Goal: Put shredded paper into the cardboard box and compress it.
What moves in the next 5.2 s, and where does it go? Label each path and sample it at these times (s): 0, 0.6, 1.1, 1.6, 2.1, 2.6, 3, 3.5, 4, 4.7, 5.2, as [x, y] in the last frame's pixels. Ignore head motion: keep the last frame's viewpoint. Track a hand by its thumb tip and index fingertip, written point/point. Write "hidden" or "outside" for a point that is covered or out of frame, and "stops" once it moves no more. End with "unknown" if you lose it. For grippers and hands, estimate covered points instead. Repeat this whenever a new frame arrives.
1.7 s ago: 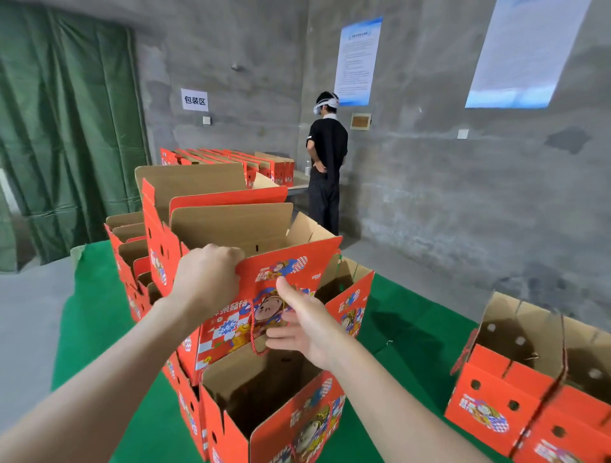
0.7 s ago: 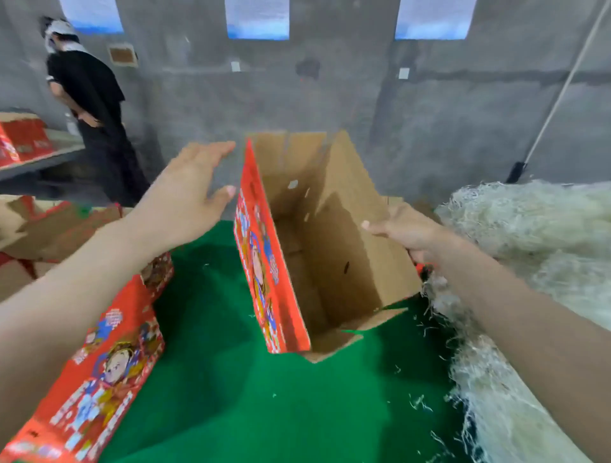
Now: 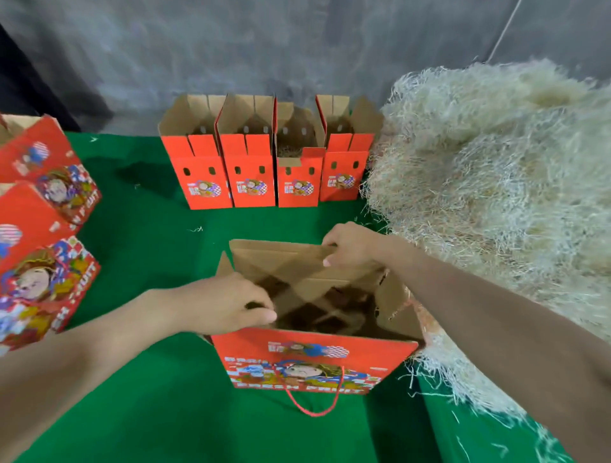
red cardboard fruit box: [310, 325] [273, 326] [293, 321] stops
clump of shredded paper: hidden hidden [472, 296] [496, 212] [504, 163] [464, 184] [458, 183] [445, 177] [427, 162] [457, 145] [496, 207]
left hand: [276, 312]/[274, 313] [263, 333]/[259, 329] [442, 261]/[446, 264] [514, 270]/[443, 199] [496, 156]/[505, 155] [452, 189]/[452, 183] [451, 168]/[456, 168] [426, 163]/[427, 161] [403, 130]/[411, 136] [463, 105]/[483, 109] [464, 224]/[473, 199]
right hand: [321, 262]/[327, 258] [311, 255]/[316, 238] [455, 368]/[436, 296] [502, 219]/[508, 196] [493, 238]/[510, 195] [526, 249]/[533, 210] [466, 255]/[477, 215] [505, 256]/[505, 208] [496, 255]/[502, 231] [430, 262]/[444, 216] [502, 228]/[509, 193]

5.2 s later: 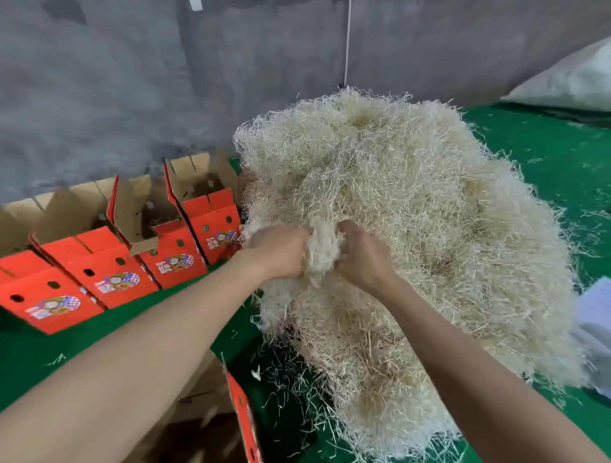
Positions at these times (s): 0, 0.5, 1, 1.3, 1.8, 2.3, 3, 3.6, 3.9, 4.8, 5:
clump of shredded paper: [320, 248] [272, 173] [292, 175] [316, 244] [229, 164] [87, 233] outside outside [118, 462] outside outside
left hand: [302, 272]/[306, 242] [260, 187]/[249, 171] [292, 181]/[299, 172] [310, 235]/[314, 225] [232, 177]/[219, 167] [67, 228]/[67, 237] outside/[110, 438] outside/[104, 431] outside/[108, 441] outside/[77, 452] outside/[113, 427]
right hand: [340, 261]/[334, 225] [381, 270]/[378, 262] [292, 249]/[332, 187] [356, 269]/[348, 264] [373, 276]/[376, 267] [166, 290]/[150, 220] outside/[76, 418] [129, 436]/[157, 431] outside/[174, 421] [155, 449]/[159, 447] outside

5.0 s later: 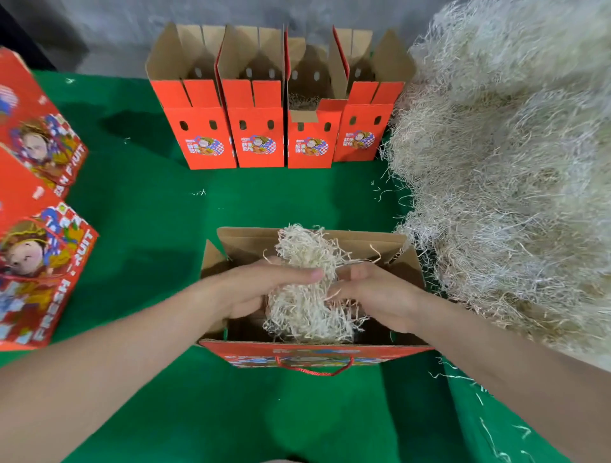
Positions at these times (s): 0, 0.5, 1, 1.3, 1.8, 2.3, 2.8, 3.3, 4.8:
clump of shredded paper: [308, 286] [308, 283] [301, 288] [307, 284] [309, 298] [319, 297] [308, 301] [322, 294] [314, 292]
left hand: [328, 281]/[304, 265] [293, 299]/[301, 290] [255, 307]/[266, 280] [310, 316]/[301, 271] [295, 333]/[292, 291] [276, 262]/[278, 261] [312, 273]/[310, 281] [253, 272]/[256, 268] [293, 309]/[291, 283]
right hand: [320, 299]/[320, 294] [325, 300]/[323, 275] [394, 279]/[384, 265] [322, 311]/[311, 275] [326, 311]/[311, 254] [362, 288]/[355, 276] [333, 310]/[323, 283] [360, 277]/[356, 277] [346, 308]/[338, 294]

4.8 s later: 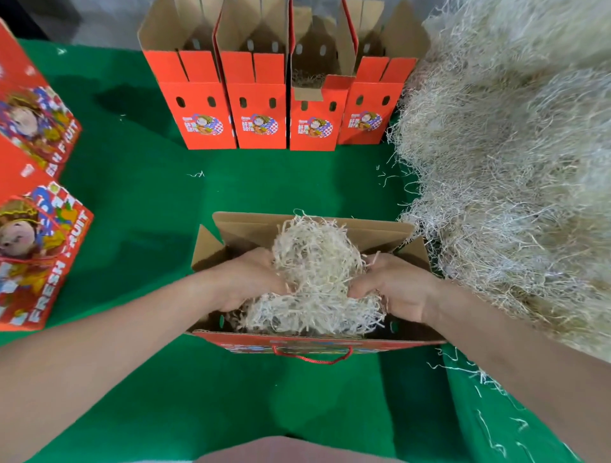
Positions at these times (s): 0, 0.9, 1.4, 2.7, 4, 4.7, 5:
clump of shredded paper: [313, 282] [304, 283] [308, 288] [305, 305] [306, 310] stops
left hand: [291, 298]/[290, 271] [276, 292]/[276, 271] [277, 285]/[264, 256] [272, 304]/[268, 302] [290, 314]/[292, 307] [306, 316]/[311, 318] [276, 334]/[307, 326]
right hand: [346, 299]/[338, 284] [369, 298]/[362, 263] [337, 277]/[344, 283] [334, 294]/[338, 295] [336, 313]/[329, 314] [336, 300]/[330, 298] [361, 339]/[352, 333]

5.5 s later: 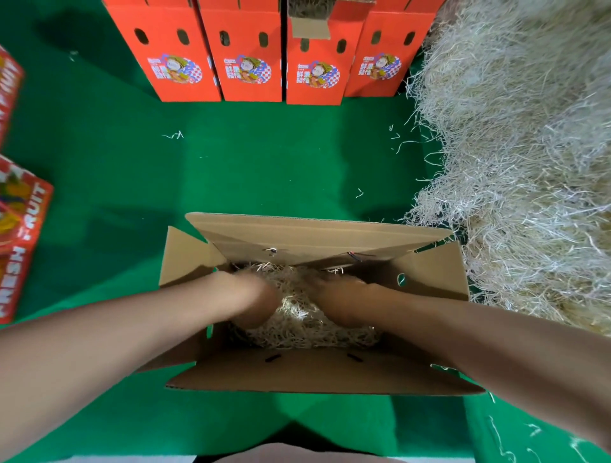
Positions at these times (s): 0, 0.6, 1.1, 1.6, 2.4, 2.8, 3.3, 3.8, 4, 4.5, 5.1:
red cardboard fruit box: [313, 305] [313, 305] [313, 305] [313, 305] [313, 305] [313, 305] [312, 242] [295, 227] [265, 216] [22, 124] outside
clump of shredded paper: [301, 313] [298, 316] [298, 319] [301, 322] [289, 270] stops
left hand: [258, 313]/[257, 310] [242, 324]/[255, 311] [252, 315]/[261, 299] [262, 299]/[267, 294] [271, 283]/[277, 270] [277, 261]/[270, 247] [254, 218]/[201, 152] [250, 258]/[248, 226] [215, 250]/[201, 210] outside outside
right hand: [332, 301]/[316, 291] [288, 309]/[255, 297] [290, 288]/[276, 289] [314, 288]/[304, 291] [381, 306]/[373, 308] [377, 231]/[378, 195] [368, 191]/[389, 214] [351, 222]/[346, 182] [320, 207]/[318, 169] [107, 103]/[103, 83] outside

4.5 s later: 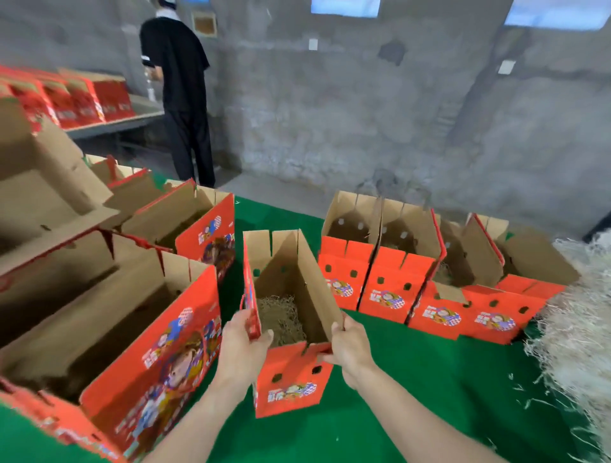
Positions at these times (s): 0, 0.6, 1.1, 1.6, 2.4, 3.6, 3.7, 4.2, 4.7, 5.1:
red cardboard fruit box: [286, 325] [284, 238] [299, 233] [298, 239] stops
red cardboard fruit box: [38, 191] [38, 191] [38, 191] [38, 191] outside outside outside outside outside outside
left hand: [268, 331]/[263, 313] [260, 242]/[264, 231] [253, 235]/[258, 223] [215, 221]/[218, 204] outside outside outside [499, 456]/[507, 406] [448, 409]/[440, 388] outside
right hand: [336, 324]/[331, 308] [282, 256]/[288, 230] [292, 235]/[295, 236] [239, 237]/[230, 236] [42, 249]/[87, 246] [515, 404]/[513, 393] [512, 419]/[500, 392] outside outside outside

